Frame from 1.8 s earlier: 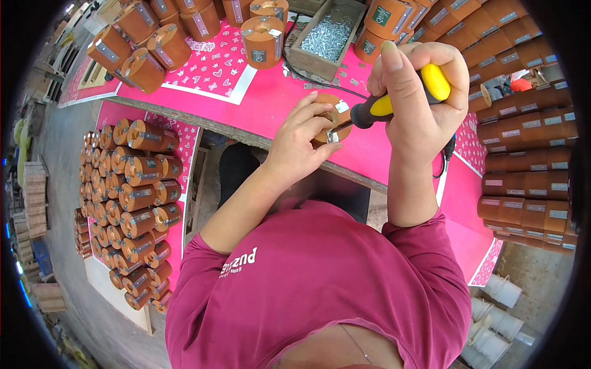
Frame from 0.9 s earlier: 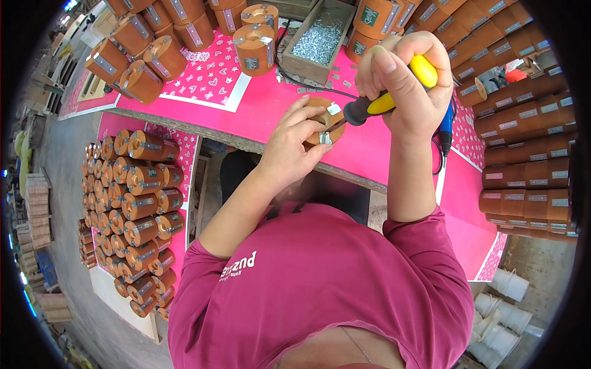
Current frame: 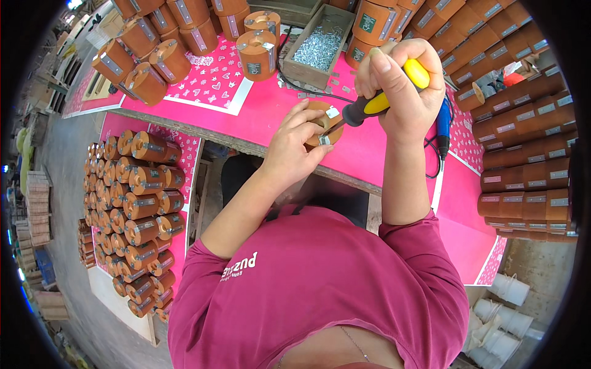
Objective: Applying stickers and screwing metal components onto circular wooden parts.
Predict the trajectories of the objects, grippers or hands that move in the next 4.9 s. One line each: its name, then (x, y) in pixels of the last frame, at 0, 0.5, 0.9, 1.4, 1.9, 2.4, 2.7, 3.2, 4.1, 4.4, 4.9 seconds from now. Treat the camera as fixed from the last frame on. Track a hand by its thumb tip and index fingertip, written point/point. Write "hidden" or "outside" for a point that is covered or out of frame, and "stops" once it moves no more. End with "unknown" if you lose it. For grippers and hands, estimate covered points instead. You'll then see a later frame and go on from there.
black and yellow screwdriver: (394, 113) (406, 118) (420, 138) (409, 140) (383, 128) (369, 120) (362, 113) (367, 94) (351, 97) (362, 93) (366, 91)
orange wooden cylinder with metal brackets: (322, 125) (320, 124) (310, 117) (307, 114) (314, 125) stops
left hand: (325, 147)/(323, 131) (323, 147)/(322, 129) (305, 137)/(310, 120) (318, 131)/(309, 122) (318, 146)/(310, 136) (318, 145)/(310, 135) (319, 147)/(310, 135) (318, 146)/(310, 136) (321, 148)/(311, 138) (321, 146)/(313, 132) (321, 147)/(315, 131)

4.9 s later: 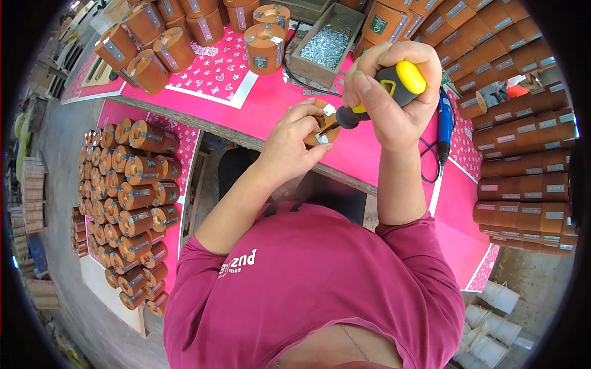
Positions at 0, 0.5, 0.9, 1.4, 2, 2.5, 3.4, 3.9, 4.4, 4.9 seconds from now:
black and yellow screwdriver: (380, 94) (432, 129) (431, 144) (403, 136) (376, 112) (369, 109) (365, 83) (364, 88) (361, 87) (367, 101)
orange wooden cylinder with metal brackets: (320, 124) (314, 113) (308, 113) (318, 118) stops
left hand: (325, 146)/(320, 130) (309, 138)/(310, 119) (298, 128)/(300, 112) (316, 141)/(315, 126) (314, 141)/(317, 124) (314, 141)/(318, 124) (315, 142)/(313, 134) (313, 141)/(314, 125) (316, 141)/(309, 131) (314, 141)/(315, 131)
right hand: (357, 79)/(387, 59) (476, 112)/(494, 111) (474, 127)/(492, 126) (443, 109)/(465, 106) (396, 76)/(426, 73) (386, 75)/(417, 68) (351, 84)/(367, 52) (356, 103)/(366, 69) (371, 68)/(368, 51) (374, 73)/(379, 72)

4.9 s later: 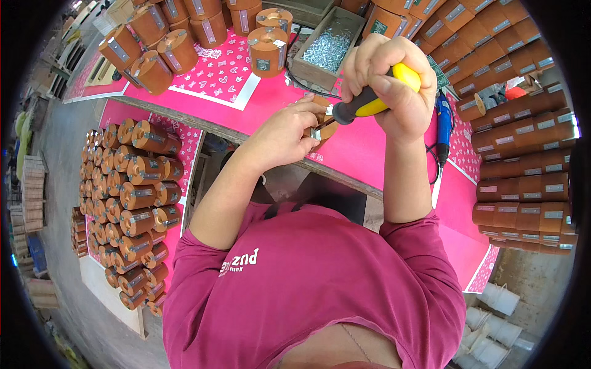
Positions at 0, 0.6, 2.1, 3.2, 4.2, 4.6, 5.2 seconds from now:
black and yellow screwdriver: (367, 102) (363, 102) (334, 98) (434, 132) (400, 125) (396, 126) (387, 123)
orange wooden cylinder with metal brackets: (318, 120) (317, 121) (320, 119) (316, 117) (76, 173) (97, 144) hidden
left hand: (316, 143)/(316, 133) (315, 144)/(316, 122) (318, 142)/(314, 130) (312, 137)/(309, 121) (85, 168)/(73, 167) (103, 151)/(93, 148) (110, 96)/(101, 91)
right hand: (373, 76)/(378, 75) (387, 72)/(384, 60) (386, 71)/(391, 68) (494, 126)/(486, 133) (459, 104)/(457, 115) (442, 97)/(445, 107) (433, 97)/(437, 104)

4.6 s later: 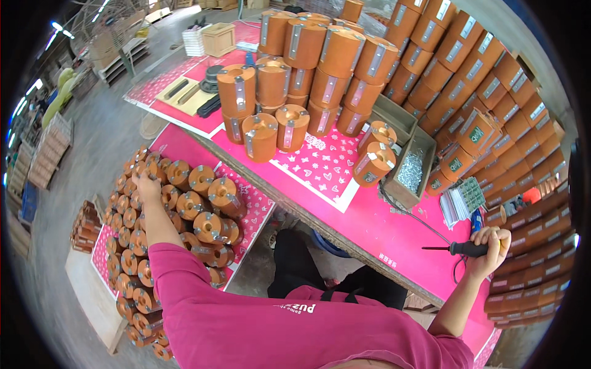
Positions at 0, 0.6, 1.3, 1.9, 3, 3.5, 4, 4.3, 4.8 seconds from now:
black and yellow screwdriver: (464, 248) (459, 245) (473, 287) (468, 284) (466, 263) (465, 260) (465, 258) (460, 256) (456, 259)
orange wooden cylinder with metal brackets: (374, 164) (374, 164) (389, 171) (408, 248) stops
left hand: (156, 180)/(145, 171) (200, 136)/(190, 124) (385, 189)/(388, 175) (398, 263)/(406, 250) (403, 263)/(407, 252) stops
right hand: (494, 231)/(494, 236) (489, 230)/(490, 234) (500, 277)/(499, 282) (496, 276)/(495, 279) (500, 252)/(502, 253) (497, 247)/(499, 248) (482, 241)/(487, 238) (476, 242)/(484, 230) (484, 259)/(486, 248)

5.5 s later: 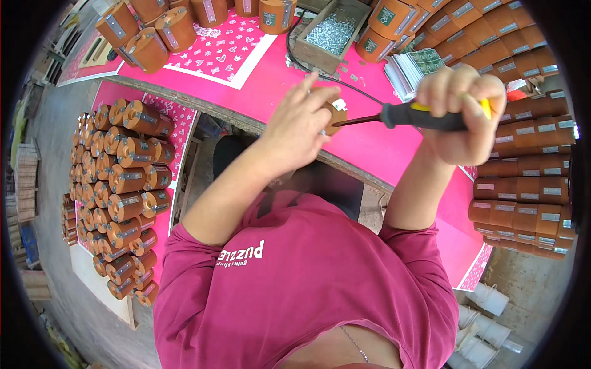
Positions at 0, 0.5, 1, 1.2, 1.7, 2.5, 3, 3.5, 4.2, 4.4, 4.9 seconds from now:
black and yellow screwdriver: (408, 114) (441, 154) (426, 147) (413, 127) (394, 108) (396, 108) (389, 104) (380, 90) (376, 89) (375, 92) (440, 119)
left hand: (321, 134)/(320, 115) (313, 117)/(313, 107) (327, 127)/(325, 116) (324, 127)/(325, 116) (324, 126)/(326, 115) (320, 127)/(325, 116) (321, 128)/(326, 118) (326, 135)/(323, 119) (327, 131)/(323, 119) (329, 131)/(322, 119) (315, 122)/(317, 107)
right hand: (466, 101)/(477, 96) (507, 159)/(508, 156) (488, 142)/(493, 137) (476, 115)/(481, 112) (444, 81)/(456, 85) (447, 80)/(457, 83) (434, 71)/(446, 77) (405, 54)/(413, 51) (392, 44)/(409, 51) (393, 46)/(407, 52) (500, 112)/(506, 114)

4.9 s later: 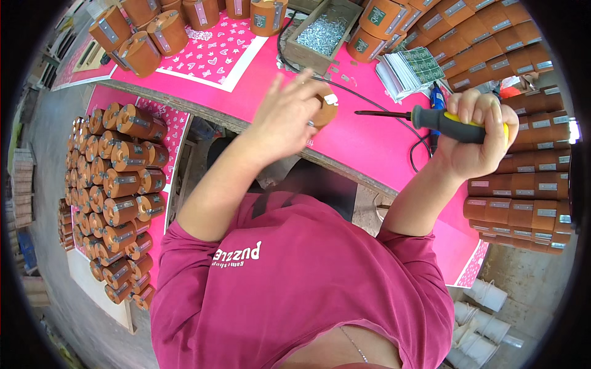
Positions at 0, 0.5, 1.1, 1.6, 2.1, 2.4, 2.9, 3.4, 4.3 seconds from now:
black and yellow screwdriver: (434, 120) (440, 143) (413, 128) (378, 98) (361, 83) (355, 82) (364, 76) (368, 76) (425, 110)
orange wooden cylinder with metal brackets: (319, 106) (317, 106) (318, 103) (318, 102) (318, 101) (318, 102) (318, 102) (318, 103) (143, 91)
left hand: (309, 124)/(311, 108) (301, 117)/(309, 106) (312, 121)/(314, 109) (313, 122)/(322, 104) (314, 122)/(316, 109) (318, 125)/(319, 112) (316, 123)/(315, 114) (315, 124)/(315, 116) (157, 106)/(146, 94)
right hand: (495, 112)/(501, 115) (500, 137)/(502, 141) (475, 110)/(480, 112) (418, 58)/(431, 68) (372, 43)/(385, 42) (363, 51)/(377, 40) (387, 55)/(390, 41) (385, 54)/(391, 41) (471, 99)/(473, 102)

